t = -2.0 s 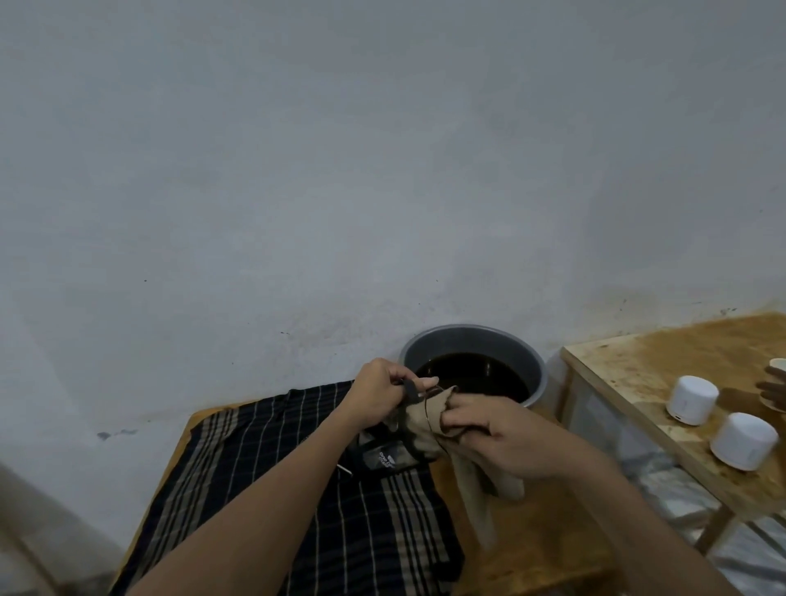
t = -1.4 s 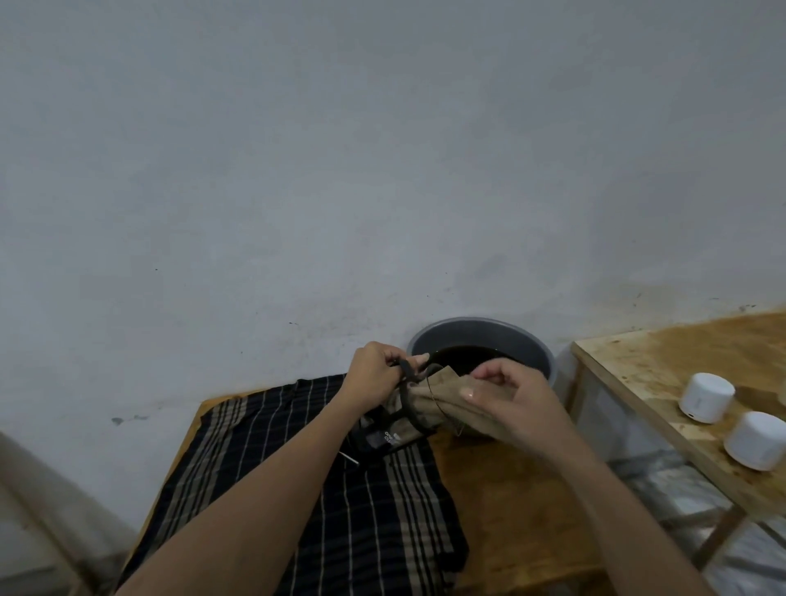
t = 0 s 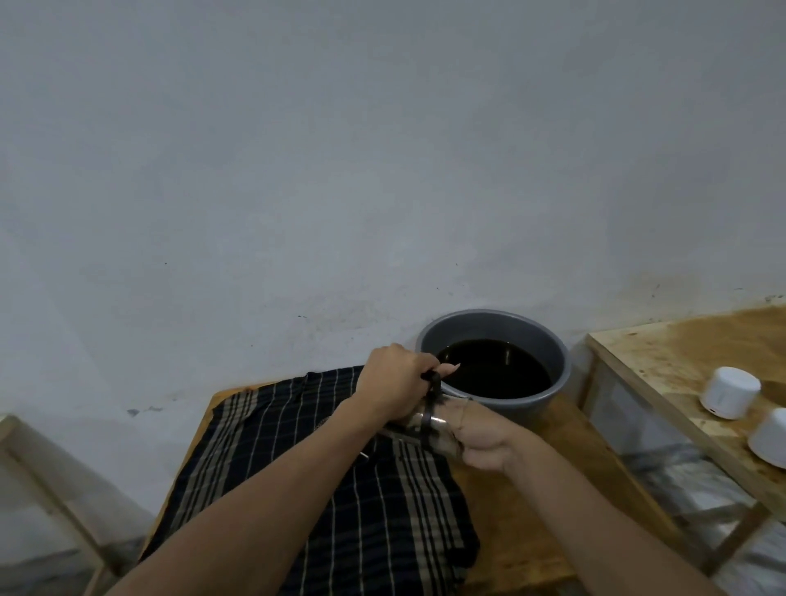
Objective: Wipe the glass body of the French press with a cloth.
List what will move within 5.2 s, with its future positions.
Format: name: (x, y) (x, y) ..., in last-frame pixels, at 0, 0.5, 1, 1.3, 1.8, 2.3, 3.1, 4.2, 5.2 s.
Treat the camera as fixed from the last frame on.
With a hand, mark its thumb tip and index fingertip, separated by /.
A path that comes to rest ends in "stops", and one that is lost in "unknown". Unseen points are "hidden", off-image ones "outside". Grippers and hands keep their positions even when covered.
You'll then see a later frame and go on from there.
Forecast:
glass French press body with black frame: (418, 420) (392, 400) (377, 412) (348, 432) (322, 393) (327, 399) (335, 374) (337, 356) (318, 378)
beige wiping cloth: (430, 424) (404, 400) (399, 404) (355, 433) (298, 392) (332, 401) (343, 368) (328, 350) (356, 345)
left hand: (454, 361)/(427, 376) (428, 342)/(393, 372) (394, 362)/(402, 375) (395, 393)/(391, 407) (343, 352)/(349, 360) (355, 345)/(323, 367) (364, 320)/(346, 349) (363, 305)/(340, 330) (331, 339)/(320, 359)
right hand: (414, 409)/(398, 405) (397, 431)/(385, 405) (392, 408)/(402, 406) (373, 505)/(357, 443) (318, 441)/(297, 383) (363, 417)/(334, 398) (366, 376)/(337, 354) (322, 370)/(328, 368) (353, 343)/(354, 343)

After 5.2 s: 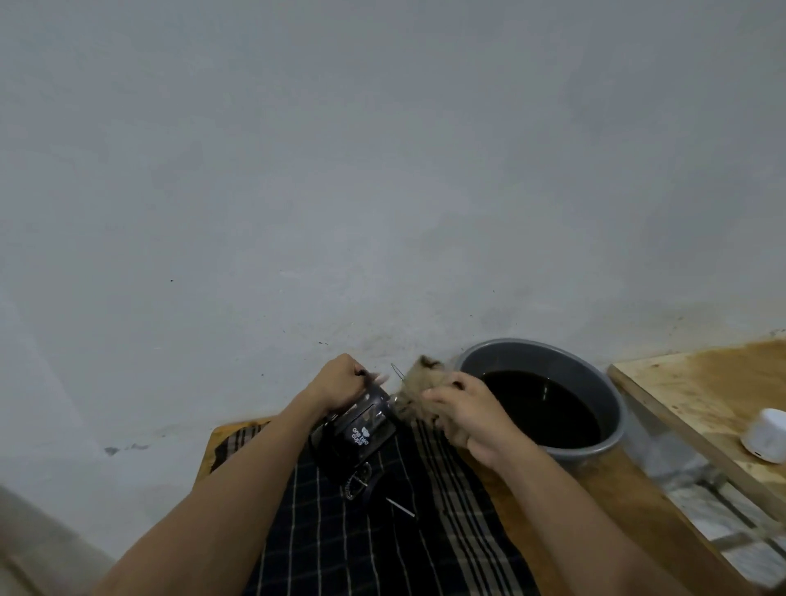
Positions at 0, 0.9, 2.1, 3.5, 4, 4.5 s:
glass French press body with black frame: (362, 424) (425, 394) (417, 375) (410, 365) (426, 394) (419, 375)
beige wiping cloth: (426, 393) (437, 325) (484, 396) (448, 362) (464, 336) (476, 343)
left hand: (376, 378)/(364, 401) (391, 368)/(406, 377) (385, 393)/(399, 381) (397, 372)/(413, 372) (426, 388)/(433, 395) (420, 390)/(439, 405)
right hand: (423, 391)/(422, 391) (424, 330)/(450, 314) (465, 375)/(450, 386) (421, 350)/(415, 360) (435, 331)/(431, 340) (447, 336)/(432, 351)

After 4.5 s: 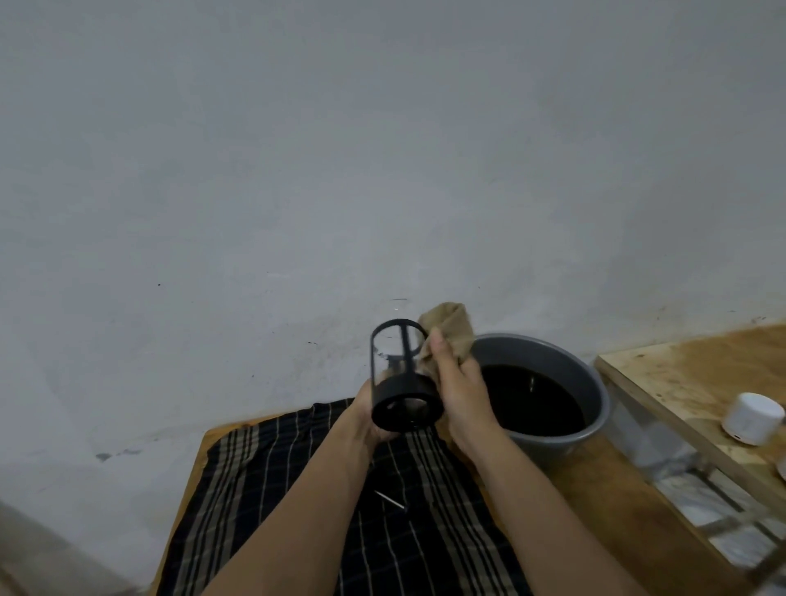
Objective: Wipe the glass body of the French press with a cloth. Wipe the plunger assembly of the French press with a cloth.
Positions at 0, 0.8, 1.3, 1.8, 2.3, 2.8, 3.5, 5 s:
glass French press body with black frame: (403, 369) (392, 364) (412, 368) (441, 410) (477, 489) (478, 474) (388, 384) (380, 393)
beige wiping cloth: (448, 332) (450, 373) (479, 405) (515, 431) (541, 546) (564, 547) stops
plunger assembly with black lid: (379, 494) (379, 494) (379, 494) (379, 494) (379, 494) (379, 494) (379, 494) (398, 461)
left hand: (405, 384)/(423, 397) (395, 379)/(396, 371) (392, 389)/(401, 379) (404, 402)/(420, 399) (451, 469)/(455, 461) (448, 451)/(460, 448) (362, 392)/(364, 395) (379, 472)/(369, 493)
right hand: (425, 329)/(413, 344) (428, 385)/(422, 381) (448, 397)/(434, 411) (492, 439)/(490, 437) (535, 525)/(554, 531) (475, 481)/(480, 441) (384, 399)/(396, 364) (404, 513)/(400, 528)

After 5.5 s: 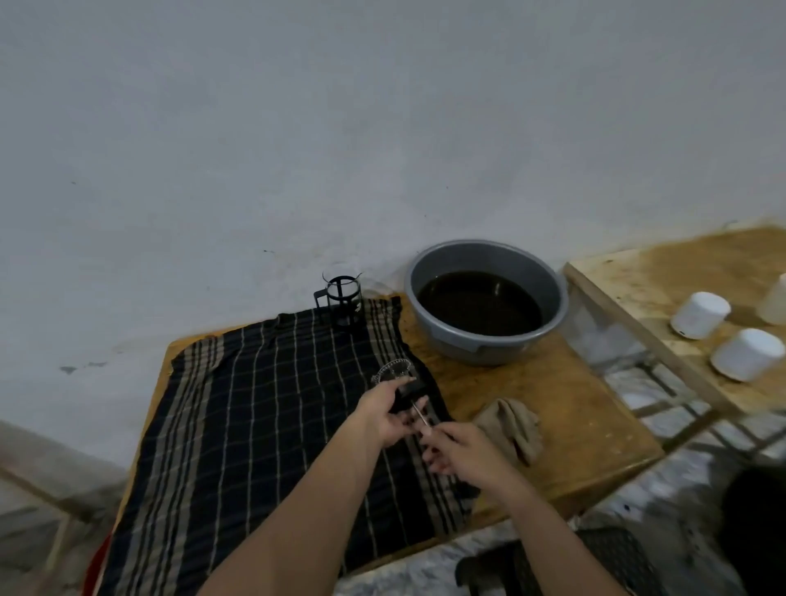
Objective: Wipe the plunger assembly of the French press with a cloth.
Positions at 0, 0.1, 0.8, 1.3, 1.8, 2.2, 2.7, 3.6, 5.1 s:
beige wiping cloth: (510, 429) (510, 429) (538, 417) (481, 387) (500, 375) (531, 370) (517, 366) (516, 338) (484, 352)
plunger assembly with black lid: (407, 393) (414, 392) (426, 420) (453, 404) (456, 384) (466, 385) (480, 385) (462, 369) (449, 340)
left hand: (410, 384)/(418, 383) (415, 381)/(423, 381) (424, 402)/(432, 402) (454, 402)/(459, 414) (460, 392)/(465, 387) (470, 391)/(474, 385) (492, 394)/(471, 359) (484, 364)/(444, 355) (417, 345)/(445, 357)
right hand: (420, 426)/(416, 447) (445, 421)/(441, 442) (522, 386)/(516, 385) (467, 389)/(471, 366) (471, 364)/(472, 352) (515, 345)/(499, 335) (502, 339)/(493, 341) (486, 328)/(503, 330) (441, 343)/(439, 355)

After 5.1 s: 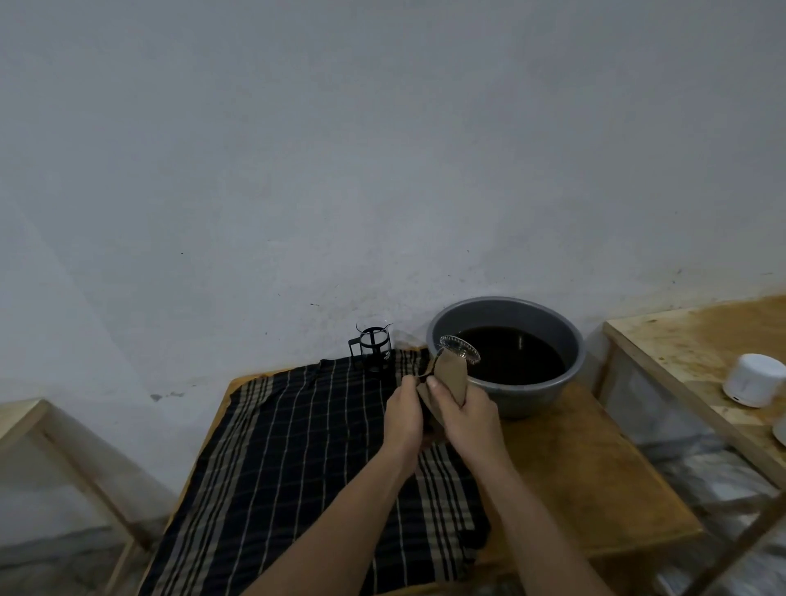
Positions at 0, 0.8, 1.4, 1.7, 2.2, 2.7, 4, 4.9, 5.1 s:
beige wiping cloth: (447, 379) (456, 386) (468, 380) (475, 386) (483, 368) (477, 356) (476, 380) (423, 379) (423, 375)
plunger assembly with black lid: (436, 375) (423, 369) (433, 384) (439, 384) (444, 401) (440, 398) (423, 387) (433, 427) (413, 407)
left hand: (415, 381)/(440, 394) (402, 372)/(441, 386) (397, 362)/(443, 385) (404, 361)/(443, 386) (421, 362)/(449, 396) (436, 396)/(452, 400) (388, 373)/(410, 387) (421, 340)/(412, 359) (389, 352)/(386, 354)
right hand: (429, 378)/(429, 389) (419, 400)/(417, 392) (454, 378)/(446, 367) (454, 382)/(449, 368) (452, 369)/(455, 374) (446, 359)/(449, 360) (455, 368)/(459, 360) (426, 391)/(422, 391) (424, 392)/(424, 393)

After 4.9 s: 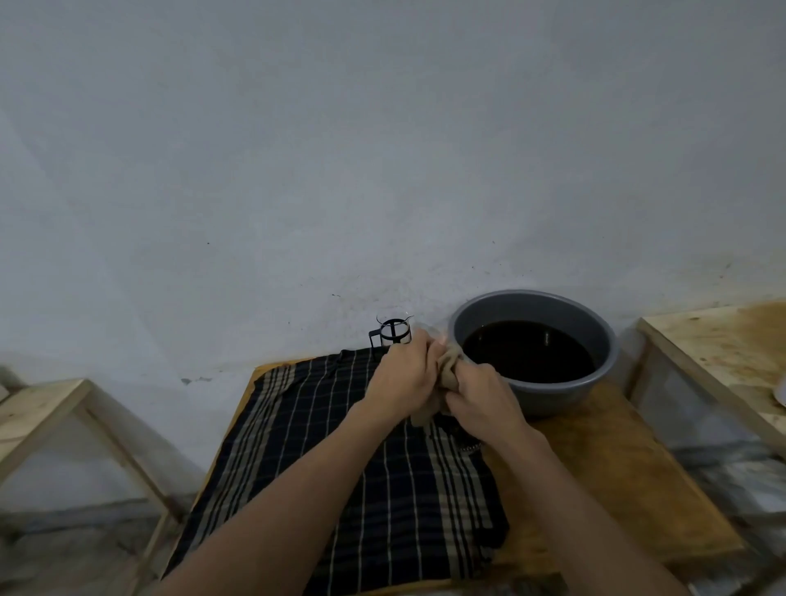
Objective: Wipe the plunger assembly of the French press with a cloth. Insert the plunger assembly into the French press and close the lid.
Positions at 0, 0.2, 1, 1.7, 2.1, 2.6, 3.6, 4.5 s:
beige wiping cloth: (442, 375) (441, 371) (474, 368) (505, 393) (540, 456) (544, 442) hidden hidden
plunger assembly with black lid: (452, 424) (432, 402) (408, 393) (429, 457) (447, 463) (414, 360) (385, 306) (388, 314)
left hand: (441, 335)/(431, 353) (408, 345)/(405, 348) (415, 338)/(423, 361) (452, 402)/(450, 425) (458, 404)/(467, 424) (415, 330)/(427, 339) (375, 331)/(380, 340) (374, 330)/(379, 336)
right hand: (445, 387)/(441, 387) (443, 388)/(443, 390) (483, 325)/(479, 339) (522, 365)/(513, 381) (520, 474)/(525, 465) (420, 352)/(412, 355) (389, 288)/(394, 272) (391, 309)/(392, 309)

